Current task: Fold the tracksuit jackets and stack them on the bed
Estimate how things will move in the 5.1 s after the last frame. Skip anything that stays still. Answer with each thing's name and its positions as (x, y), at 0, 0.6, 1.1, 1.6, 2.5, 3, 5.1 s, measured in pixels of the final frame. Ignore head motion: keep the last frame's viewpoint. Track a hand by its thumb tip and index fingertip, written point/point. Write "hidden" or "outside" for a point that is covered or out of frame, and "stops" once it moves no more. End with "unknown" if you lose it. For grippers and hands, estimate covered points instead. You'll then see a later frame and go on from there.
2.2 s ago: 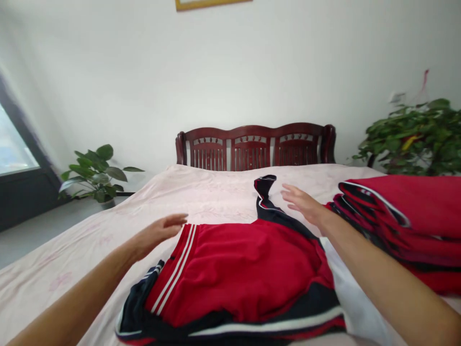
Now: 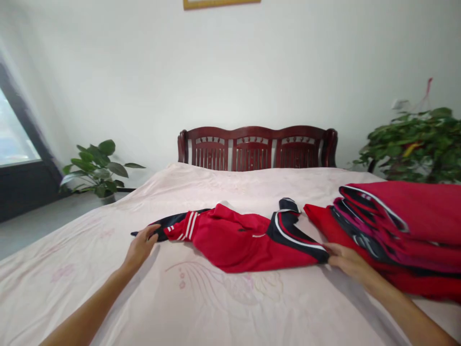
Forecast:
red, navy and white tracksuit jacket: (234, 240) (227, 252) (215, 284) (209, 290) (208, 275) (225, 272) (229, 266)
left hand: (161, 233)/(163, 226) (150, 263)/(164, 244) (143, 282)/(140, 267) (107, 285)/(119, 267) (145, 255)/(140, 244) (171, 230)/(168, 237) unknown
right hand: (326, 253)/(315, 244) (318, 247)/(307, 242) (303, 250)/(299, 242) (299, 262)/(296, 255) (268, 227)/(275, 216) (311, 232)/(304, 226) (245, 276)/(236, 268)

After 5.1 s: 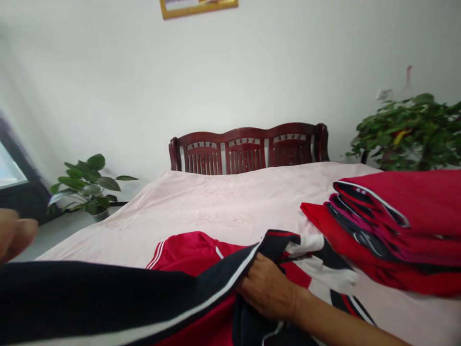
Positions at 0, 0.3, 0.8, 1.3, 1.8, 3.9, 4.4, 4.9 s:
red, navy and white tracksuit jacket: (220, 286) (228, 265) (231, 286) (228, 282) (233, 305) (223, 330) (225, 326) (227, 330)
right hand: (239, 294)/(229, 285) (239, 186)/(239, 174) (291, 233)/(297, 231) (300, 232)/(301, 225) outside/(328, 338) (324, 270)/(324, 271) (318, 263)/(320, 264) outside

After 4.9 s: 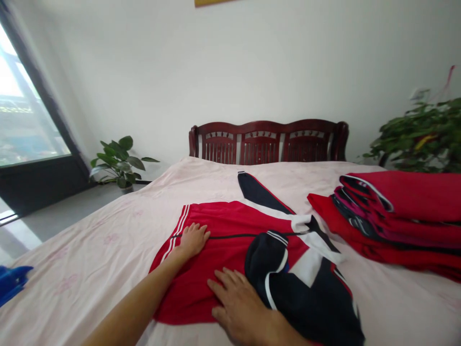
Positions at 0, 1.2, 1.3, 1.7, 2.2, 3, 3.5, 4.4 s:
red, navy and white tracksuit jacket: (243, 259) (240, 261) (240, 262) (240, 260) (247, 244) (243, 239) stops
left hand: (208, 232)/(206, 226) (227, 246)/(228, 244) (215, 250)/(214, 245) (175, 323)/(197, 286) (162, 257)/(172, 254) (223, 240)/(223, 241) (178, 207)/(178, 203) (164, 242)/(165, 236)
right hand: (210, 317)/(206, 284) outside/(268, 297) outside/(283, 299) (315, 296)/(301, 286) (301, 210)/(293, 208) (293, 214)/(290, 213) (293, 247)/(287, 238) (323, 278)/(309, 276)

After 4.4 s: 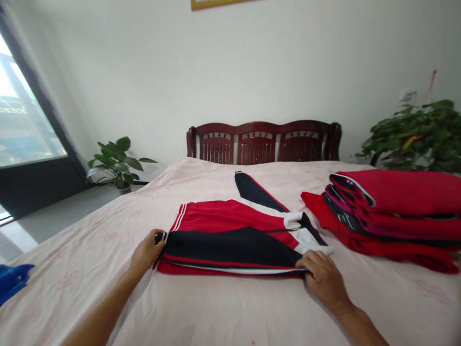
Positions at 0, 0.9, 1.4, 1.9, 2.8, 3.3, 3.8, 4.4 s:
left hand: (162, 239)/(163, 234) (187, 254)/(189, 242) (171, 245)/(167, 235) (167, 242)/(160, 233) (165, 239)/(163, 237) (164, 242)/(162, 240) (165, 242)/(161, 240) (166, 247)/(161, 254)
right hand: (311, 269)/(299, 268) (292, 261)/(290, 247) (299, 258)/(294, 249) (297, 256)/(298, 258) (304, 255)/(303, 259) stops

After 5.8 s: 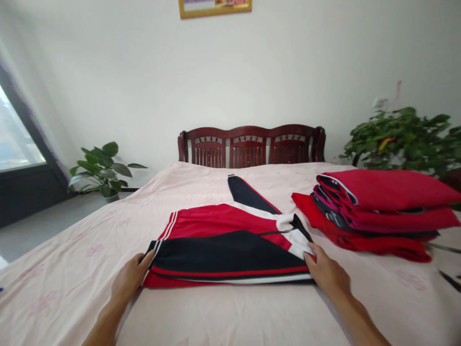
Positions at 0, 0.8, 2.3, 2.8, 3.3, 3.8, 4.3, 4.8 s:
left hand: (152, 251)/(151, 262) (150, 249)/(150, 243) (177, 260)/(174, 243) stops
right hand: (308, 252)/(310, 245) (305, 249)/(302, 243) (271, 266)/(274, 248) stops

